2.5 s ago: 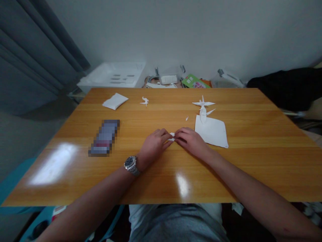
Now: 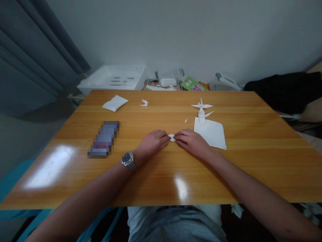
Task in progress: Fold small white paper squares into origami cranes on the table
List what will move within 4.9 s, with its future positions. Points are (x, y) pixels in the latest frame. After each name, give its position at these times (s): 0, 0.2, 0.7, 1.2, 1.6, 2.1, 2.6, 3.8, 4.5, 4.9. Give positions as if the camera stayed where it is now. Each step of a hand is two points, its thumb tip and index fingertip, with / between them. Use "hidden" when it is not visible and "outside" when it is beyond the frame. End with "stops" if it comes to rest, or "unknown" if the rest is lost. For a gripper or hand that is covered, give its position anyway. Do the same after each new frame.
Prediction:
left hand: (169, 142)/(170, 140) (168, 140)/(169, 139) (171, 145)/(171, 141) (172, 143)/(173, 141) (173, 143)/(171, 142) (171, 140)/(171, 141) (172, 140)/(172, 140) (173, 147)/(172, 138) (170, 143)/(170, 140) (171, 143)/(170, 142)
right hand: (177, 141)/(173, 141) (177, 138)/(175, 139) (178, 137)/(177, 139) (177, 143)/(175, 143) (176, 142)/(175, 144) (176, 141)/(175, 143) (177, 143)/(175, 143) (176, 154)/(170, 147) (177, 144)/(173, 143) (174, 142)/(173, 142)

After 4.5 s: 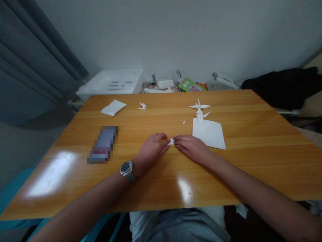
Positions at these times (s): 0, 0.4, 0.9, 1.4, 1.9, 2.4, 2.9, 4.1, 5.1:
left hand: (169, 145)/(170, 142) (171, 145)/(170, 144) (171, 145)/(170, 144) (170, 142)/(168, 143) (169, 142)/(169, 142) (170, 147)/(172, 143) (169, 155)/(171, 144) (171, 143)/(172, 143) (171, 143)/(172, 141)

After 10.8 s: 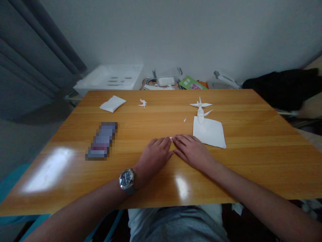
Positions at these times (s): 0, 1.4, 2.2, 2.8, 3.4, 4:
left hand: (173, 152)/(172, 142) (171, 152)/(173, 141) (171, 147)/(173, 141) (167, 143)/(173, 140) (169, 145)/(173, 139) (172, 144)/(172, 141)
right hand: (175, 150)/(172, 139) (182, 147)/(175, 139) (181, 143)/(177, 139) (176, 141)/(172, 137) stops

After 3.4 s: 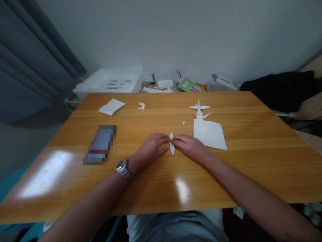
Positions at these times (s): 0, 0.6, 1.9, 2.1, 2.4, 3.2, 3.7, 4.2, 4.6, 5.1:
left hand: (168, 148)/(172, 142) (171, 147)/(172, 144) (172, 142)/(171, 142) (171, 142)/(171, 141) (170, 140)/(169, 133) (170, 143)/(166, 139) (168, 140)/(168, 140) (169, 140)/(169, 140) (171, 142)/(170, 140) (172, 142)/(171, 144)

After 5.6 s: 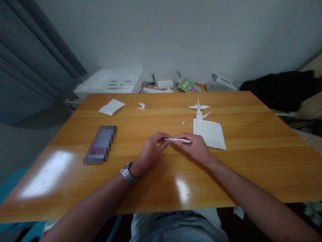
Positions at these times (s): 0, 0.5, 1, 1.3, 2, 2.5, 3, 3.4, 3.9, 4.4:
small partly folded white paper: (176, 140) (174, 141) (172, 145) (172, 144) (170, 141) stops
left hand: (170, 141)/(170, 140) (170, 145)/(173, 140) (171, 148)/(172, 146) (170, 148)/(172, 146) (171, 146)/(171, 145) (169, 142)/(169, 142) (169, 140)/(169, 135) (169, 138)/(171, 135) (165, 137)/(164, 138) (166, 138)/(167, 138)
right hand: (175, 143)/(174, 141) (175, 143)/(174, 143) (176, 147)/(172, 147) (174, 147)/(172, 147) (173, 144)/(172, 144) (173, 142)/(173, 143) (173, 142)/(172, 139) (172, 145)/(169, 144) stops

